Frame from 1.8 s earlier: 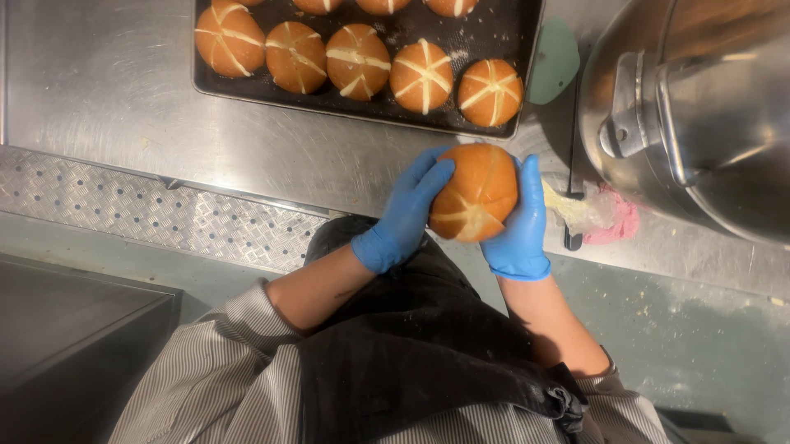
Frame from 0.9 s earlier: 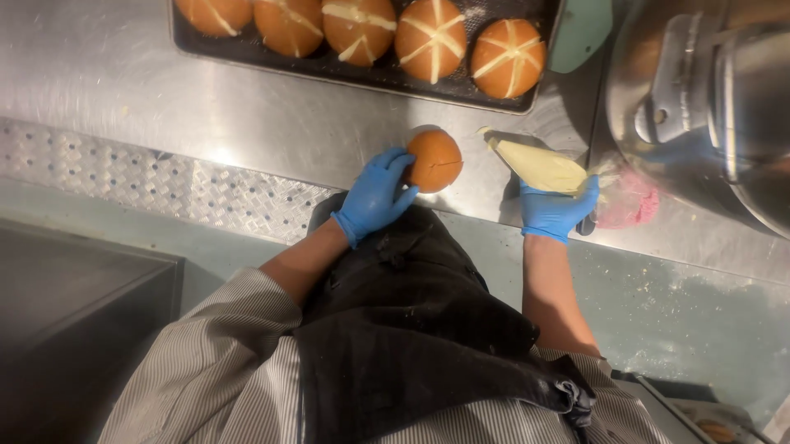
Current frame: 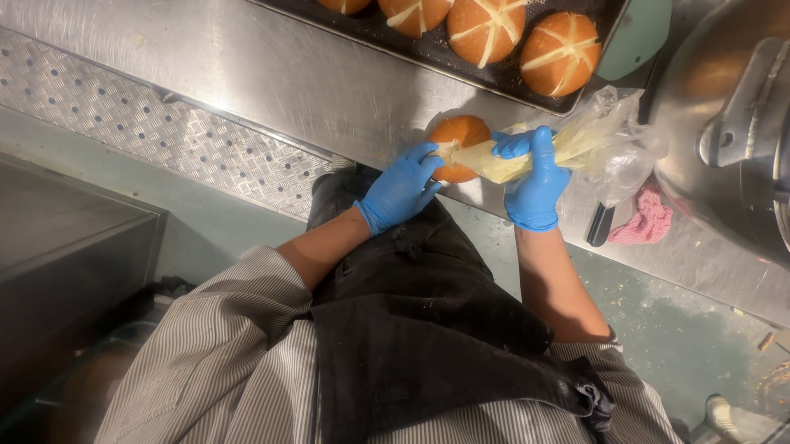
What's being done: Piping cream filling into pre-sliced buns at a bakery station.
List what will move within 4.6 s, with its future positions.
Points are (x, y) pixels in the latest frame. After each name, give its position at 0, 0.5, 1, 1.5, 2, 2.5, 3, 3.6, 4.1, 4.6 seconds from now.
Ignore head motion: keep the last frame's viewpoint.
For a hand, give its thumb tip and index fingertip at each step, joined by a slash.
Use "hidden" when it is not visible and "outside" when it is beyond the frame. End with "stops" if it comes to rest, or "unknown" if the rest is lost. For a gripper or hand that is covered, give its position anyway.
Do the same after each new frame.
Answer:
scored round bun: (459, 147) (461, 147) (468, 152) (472, 154) (477, 157) (478, 161) (491, 170) (487, 177) stops
clear plastic piping bag: (549, 150) (531, 150) (564, 156) (570, 168) (557, 177) (550, 170) (585, 224) (584, 216) (585, 212) (568, 192)
left hand: (436, 187)/(439, 164) (424, 183)/(431, 160) (429, 190)/(435, 179) (423, 171)/(454, 149) (436, 177)/(460, 148) (435, 189)/(453, 169) (444, 214)/(469, 209) (447, 183)/(474, 169) (452, 192)/(474, 169) (445, 192)/(460, 176)
right hand: (544, 131)/(524, 146) (514, 133)/(495, 143) (591, 128)/(571, 145) (605, 147)/(579, 162) (560, 162)/(530, 170) (545, 154)/(520, 164) (636, 213)/(608, 213) (616, 203)/(588, 209) (580, 192)/(548, 201) (554, 171)/(522, 183)

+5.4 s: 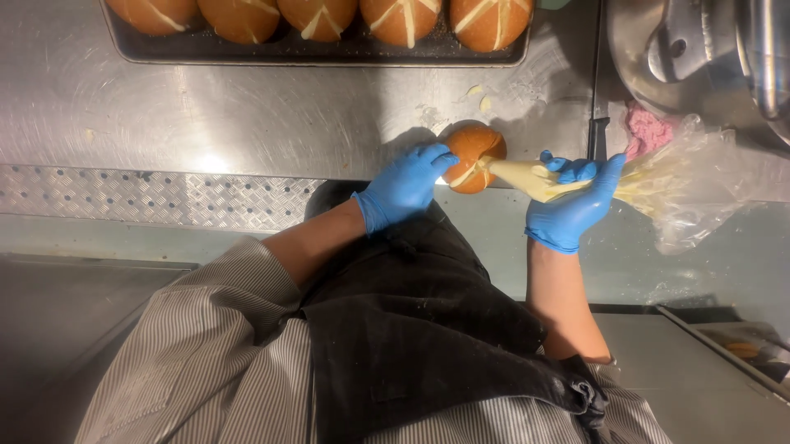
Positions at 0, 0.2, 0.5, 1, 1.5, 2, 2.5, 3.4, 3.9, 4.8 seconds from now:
scored round bun: (474, 158) (475, 155) (474, 154) (476, 156) (478, 154) (478, 156) (482, 159) (504, 153) (499, 157) (498, 156)
clear plastic piping bag: (592, 184) (588, 177) (580, 169) (550, 148) (606, 186) (598, 189) (574, 164) (622, 216) (629, 219) (592, 166)
left hand: (431, 180)/(454, 161) (434, 175)/(454, 157) (435, 177)/(457, 143) (432, 189)/(453, 159) (455, 195)/(462, 188) (430, 169)/(460, 149) (447, 177)/(463, 145) (476, 219)/(488, 202) (450, 160)/(484, 146) (457, 169)/(475, 147)
right hand: (625, 160)/(585, 181) (614, 157)/(572, 179) (577, 146)/(546, 167) (535, 128)/(504, 155) (635, 162)/(598, 181) (615, 171)/(594, 179) (550, 143)/(523, 162) (653, 201)/(613, 216) (653, 201)/(614, 218) (572, 143)/(535, 163)

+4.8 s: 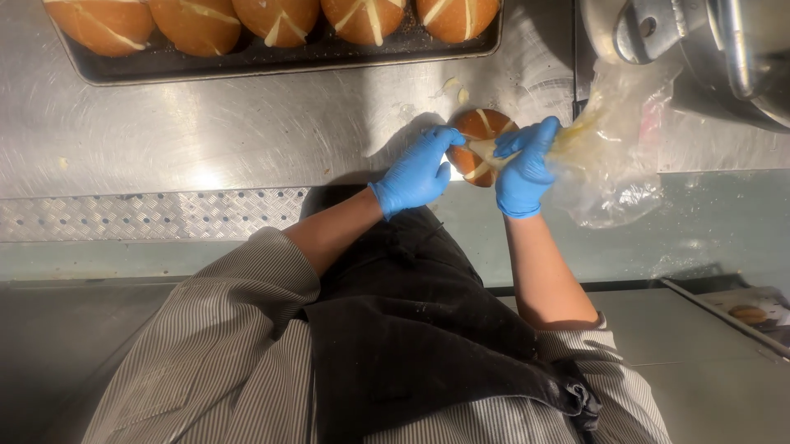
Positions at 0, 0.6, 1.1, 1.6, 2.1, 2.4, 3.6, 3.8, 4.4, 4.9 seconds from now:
scored round bun: (481, 147) (481, 145) (490, 146) (456, 78) outside outside outside stops
clear plastic piping bag: (574, 144) (587, 152) (649, 240) (623, 271) (616, 280) (606, 283) (545, 245) (550, 253) (665, 251) (577, 260)
plain round bun: hidden hidden hidden outside outside outside outside outside (342, 135) (362, 140)
left hand: (442, 165)/(457, 141) (456, 169)/(458, 160) (481, 157)/(475, 142) (427, 67)/(450, 58) outside outside outside outside (344, 163)/(345, 95) (571, 303)/(580, 252)
right hand: (550, 123)/(517, 148) (583, 128)/(551, 152) (652, 220)/(615, 230) (624, 251)/(599, 257) (618, 264)/(591, 270) (609, 268)/(584, 274) (564, 236)/(543, 246) (559, 238)/(535, 248) (658, 213)/(605, 234) (575, 233)/(551, 192)

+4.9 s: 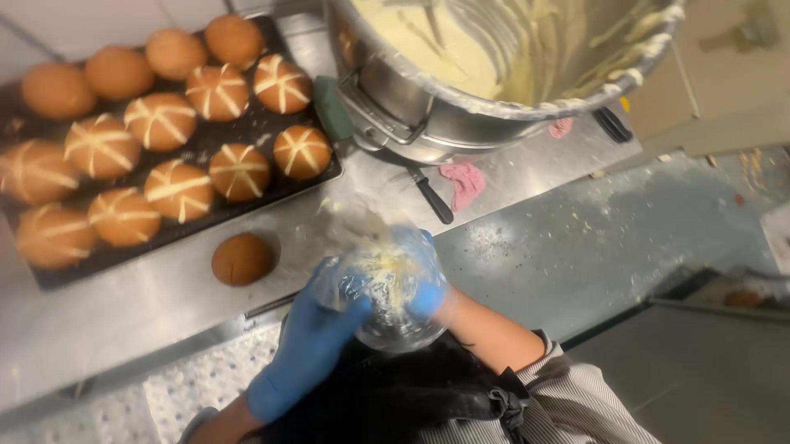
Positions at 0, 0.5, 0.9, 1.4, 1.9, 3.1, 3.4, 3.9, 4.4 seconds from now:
clear plastic piping bag: (380, 281) (414, 282) (381, 289) (231, 368) (173, 267) (177, 283) (218, 265) (285, 275) (335, 275)
left hand: (361, 304)/(356, 270) (385, 298)/(386, 278) (304, 322)/(334, 288) (265, 359)/(284, 307) (233, 291)/(215, 284) (185, 285)/(196, 252) (239, 272)/(244, 245) (306, 294)/(278, 252) (338, 297)/(317, 251)
right hand: (382, 268)/(363, 250) (437, 252)/(433, 252) (435, 241)/(402, 238) (277, 284)/(240, 299) (288, 238)/(298, 230) (255, 262)/(258, 272) (266, 281)/(282, 305) (346, 247)/(354, 247) (392, 233)/(396, 242)

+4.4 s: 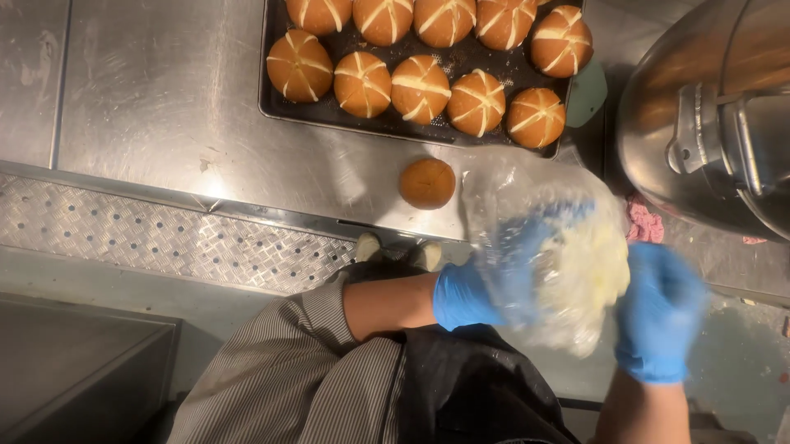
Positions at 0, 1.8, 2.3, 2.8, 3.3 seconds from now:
clear plastic piping bag: (549, 253) outside outside outside outside
left hand: (564, 282)/(574, 227) outside outside outside outside
right hand: (636, 256)/(625, 264) outside outside outside outside

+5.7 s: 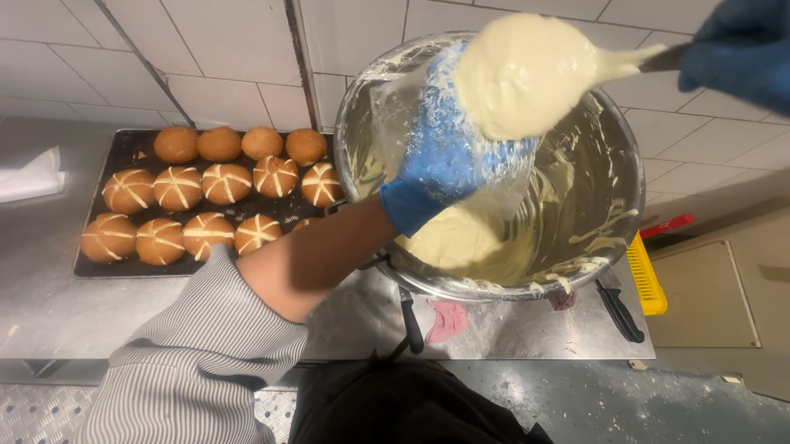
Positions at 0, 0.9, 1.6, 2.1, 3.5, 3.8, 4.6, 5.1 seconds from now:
clear plastic piping bag: (457, 142) (460, 116) (461, 115) (425, 97) (473, 112) (489, 130) (515, 124) (526, 116)
large metal serving spoon: hidden (554, 35) (592, 16) hidden hidden hidden hidden hidden
left hand: (511, 136)/(491, 60) (497, 134)/(493, 77) (452, 149)/(466, 89) (415, 124)/(435, 81) (474, 152)/(481, 98) (431, 163)/(472, 105) (491, 96)/(522, 68) (482, 45)/(491, 47)

